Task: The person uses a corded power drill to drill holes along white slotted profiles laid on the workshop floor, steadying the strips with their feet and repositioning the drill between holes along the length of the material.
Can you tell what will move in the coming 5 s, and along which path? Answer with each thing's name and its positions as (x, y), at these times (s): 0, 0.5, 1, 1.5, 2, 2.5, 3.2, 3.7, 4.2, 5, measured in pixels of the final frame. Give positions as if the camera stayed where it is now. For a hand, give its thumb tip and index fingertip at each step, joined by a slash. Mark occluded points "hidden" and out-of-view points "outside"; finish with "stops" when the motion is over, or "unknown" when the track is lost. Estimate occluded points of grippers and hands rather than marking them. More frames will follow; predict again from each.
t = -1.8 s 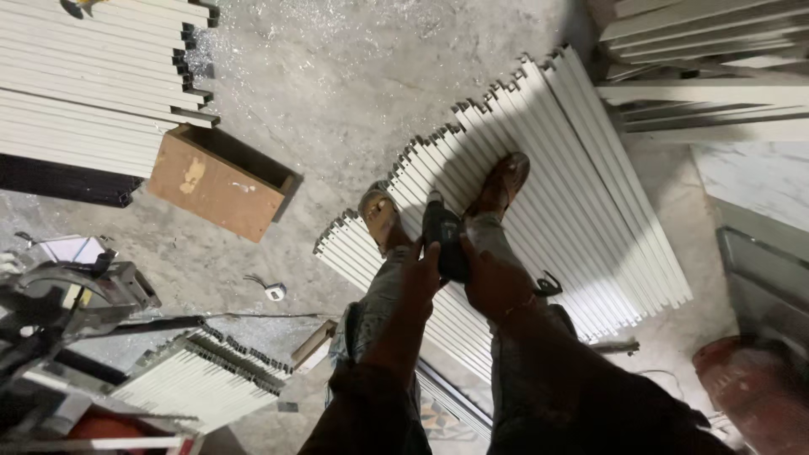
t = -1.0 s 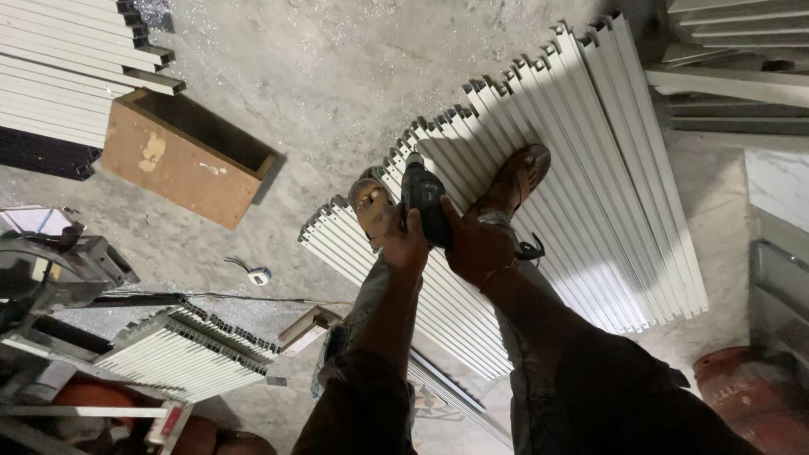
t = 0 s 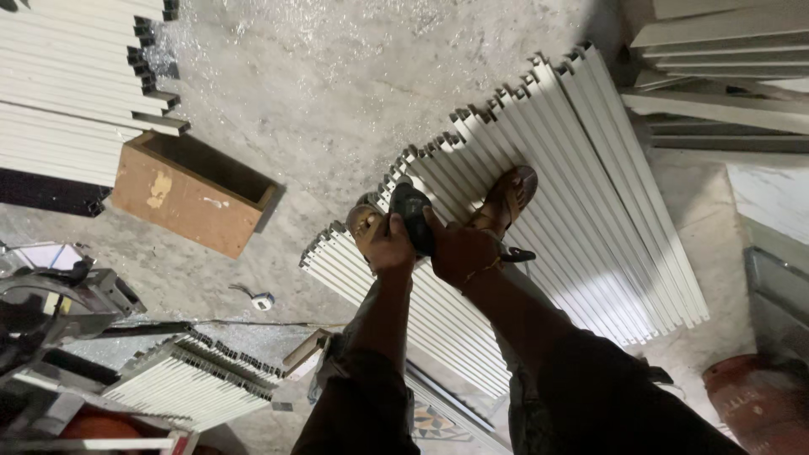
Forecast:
dark corded power drill: (412, 216) (414, 216) (423, 218) (422, 216) (421, 210) (442, 221) (446, 216) (453, 215) (459, 212) (464, 214)
left hand: (395, 212)/(399, 211) (396, 206)/(390, 208) (408, 216)/(401, 209) (405, 211)/(397, 209) (405, 203)/(400, 203) (426, 218)/(418, 211) (433, 212)/(426, 210) (441, 212)/(432, 206) (448, 216)/(441, 210) (452, 209)/(447, 206)
right hand: (436, 246)/(429, 205) (435, 243)/(429, 201) (448, 255)/(440, 211) (444, 249)/(439, 205) (445, 240)/(437, 197) (471, 261)/(461, 217) (472, 251)/(464, 206) (477, 249)/(472, 218) (484, 252)/(478, 206) (484, 238)/(481, 198)

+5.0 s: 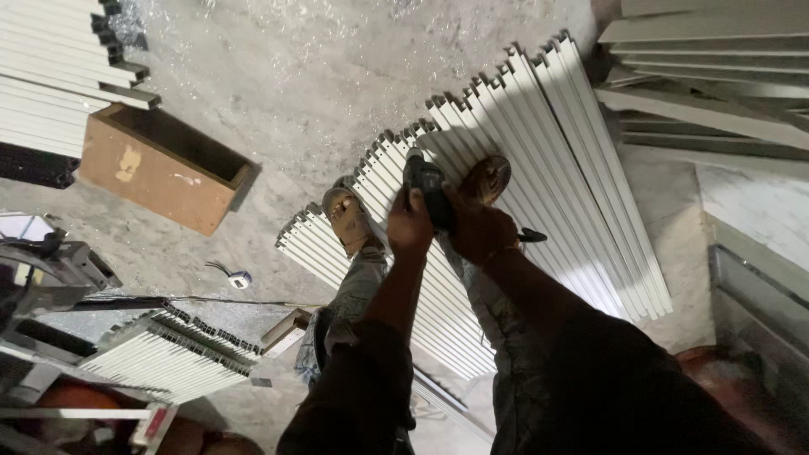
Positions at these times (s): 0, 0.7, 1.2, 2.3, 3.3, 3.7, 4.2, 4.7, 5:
dark corded power drill: (427, 191) (436, 186) (433, 173) (448, 183) (455, 221) (464, 208) (447, 170) (445, 167) (435, 165)
left hand: (414, 185)/(412, 182) (425, 184)/(416, 178) (427, 170)/(424, 157) (440, 181)/(429, 174) (458, 237)/(440, 218) (480, 227)/(452, 211) (460, 196)/(438, 178) (454, 194)/(436, 179) (437, 186)/(424, 172)
right hand: (445, 215)/(444, 175) (462, 223)/(456, 178) (461, 215)/(455, 173) (475, 221)/(466, 180) (467, 273)/(479, 219) (483, 241)/(487, 200) (457, 200)/(466, 160) (452, 199)/(465, 157) (444, 196)/(452, 153)

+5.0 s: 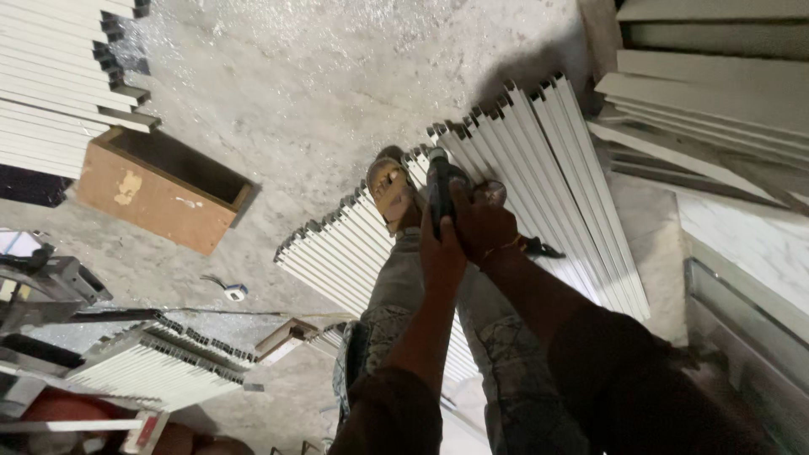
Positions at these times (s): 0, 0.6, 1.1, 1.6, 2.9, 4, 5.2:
dark corded power drill: (442, 191) (449, 192) (464, 188) (460, 183) (538, 203) (487, 192) (484, 180)
left hand: (445, 214)/(431, 197) (456, 205)/(439, 194) (473, 212)/(455, 197) (466, 204)/(447, 190) (512, 282)/(500, 263) (528, 278)/(522, 265) (542, 267)/(544, 262)
right hand: (451, 220)/(458, 179) (463, 209)/(469, 178) (474, 217)/(485, 175) (469, 208)/(478, 167) (542, 245)/(561, 190) (494, 231)/(501, 175) (484, 218)/(487, 153)

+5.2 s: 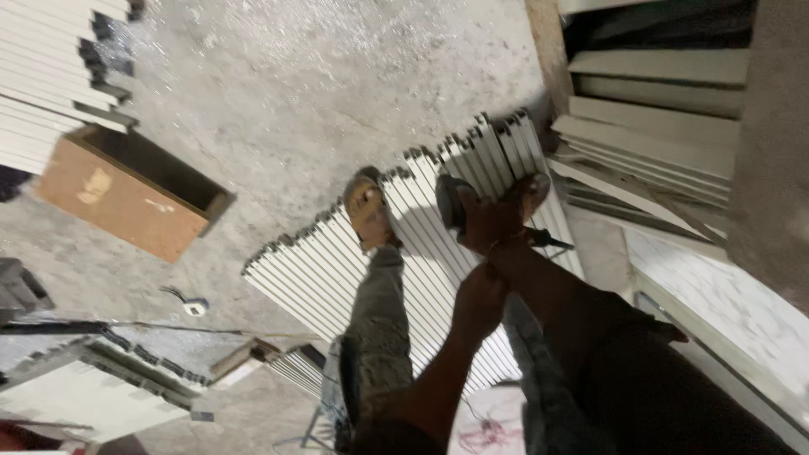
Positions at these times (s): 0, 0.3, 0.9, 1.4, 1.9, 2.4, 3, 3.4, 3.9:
dark corded power drill: (454, 202) (459, 205) (466, 201) (460, 197) (458, 193) (476, 194) (473, 197) (470, 192) (495, 208)
left hand: (504, 286)/(506, 281) (521, 290)/(513, 279) (524, 288)/(520, 277) (513, 276)/(517, 269) (516, 279)/(508, 261) (538, 300)/(525, 275) (537, 294)/(525, 275) (529, 281)/(528, 261) (561, 317)/(566, 302)
right hand: (453, 237)/(458, 178) (466, 230)/(467, 186) (466, 239)/(479, 181) (462, 232)/(472, 181) (454, 221)/(464, 167) (473, 237)/(490, 174) (474, 244)/(485, 180) (474, 230)/(485, 175) (493, 245)/(522, 181)

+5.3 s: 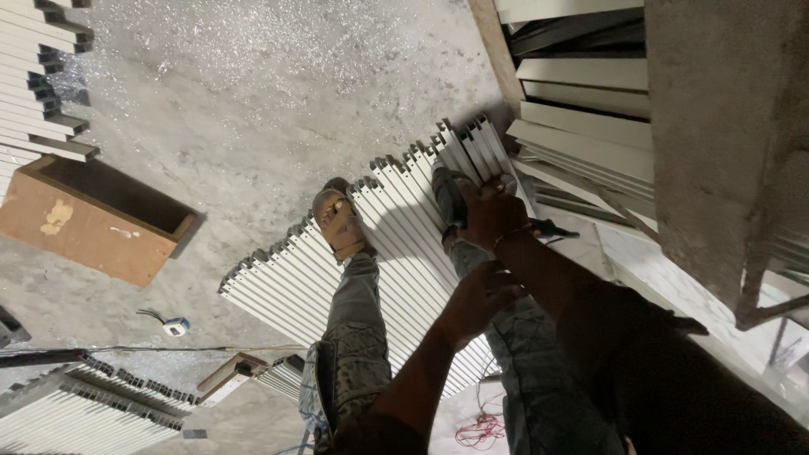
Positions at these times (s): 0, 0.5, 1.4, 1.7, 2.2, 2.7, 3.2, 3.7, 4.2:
dark corded power drill: (450, 196) (453, 199) (463, 195) (459, 190) (456, 187) (475, 183) (473, 180) stops
left hand: (519, 290)/(517, 265) (520, 293)/(513, 266) (532, 309)/(524, 272) (526, 294)/(522, 261) (523, 294)/(524, 259) (538, 313)/(537, 274) (536, 306)/(536, 265) (529, 293)/(529, 255) (526, 295)/(529, 264)
right hand: (453, 233)/(461, 171) (453, 240)/(463, 175) (464, 233)/(479, 180) (464, 228)/(470, 172) (465, 226)/(474, 175) (477, 222)/(490, 171) (471, 213)/(486, 164) (468, 209)/(477, 156) (465, 213)/(488, 171)

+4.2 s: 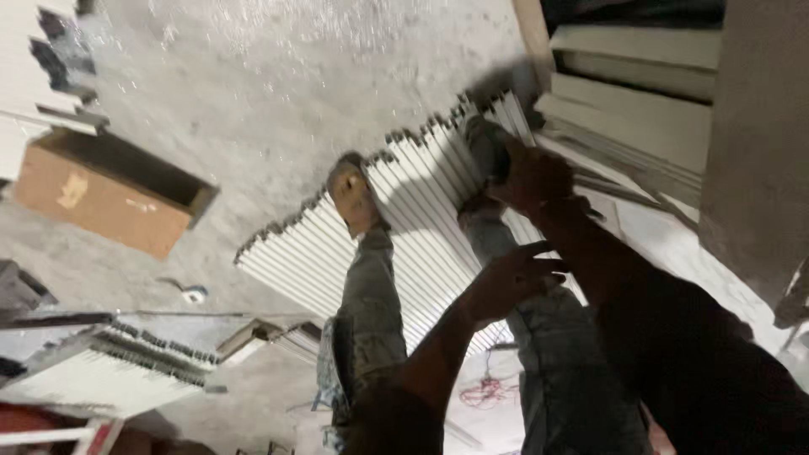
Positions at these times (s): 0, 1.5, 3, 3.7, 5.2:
dark corded power drill: (488, 150) (523, 154) (521, 150) (513, 145) (530, 146)
left hand: (545, 272)/(549, 240) (558, 296)/(567, 271) (565, 285)/(568, 255) stops
right hand: (484, 186)/(510, 141) (515, 187)/(541, 142) (517, 171)/(535, 129) (513, 190)/(525, 132) (523, 175)/(547, 134)

